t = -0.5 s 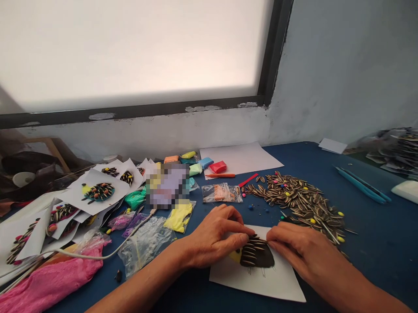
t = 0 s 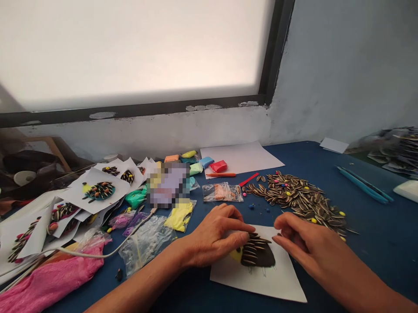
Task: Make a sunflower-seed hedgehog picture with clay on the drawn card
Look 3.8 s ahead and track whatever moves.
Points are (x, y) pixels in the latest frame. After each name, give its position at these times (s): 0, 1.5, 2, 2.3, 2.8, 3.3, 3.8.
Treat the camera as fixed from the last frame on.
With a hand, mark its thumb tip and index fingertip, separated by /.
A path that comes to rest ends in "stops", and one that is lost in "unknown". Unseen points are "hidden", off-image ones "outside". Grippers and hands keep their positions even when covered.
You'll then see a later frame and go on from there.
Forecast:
striped sunflower seed: hidden (281, 245) (278, 236) (273, 244) (268, 245) (266, 245) (264, 245)
left hand: (252, 234)/(259, 234) (251, 233)/(257, 234) (252, 235)/(259, 236) (252, 236)/(261, 238) (256, 241)/(262, 238) (257, 243)/(262, 239) (258, 244)/(264, 240)
right hand: (274, 233)/(274, 237) (283, 240)/(286, 254) (284, 235)/(286, 248) (279, 243)/(278, 253) (276, 244)/(272, 255) (274, 245)/(270, 254) (275, 241)/(274, 257)

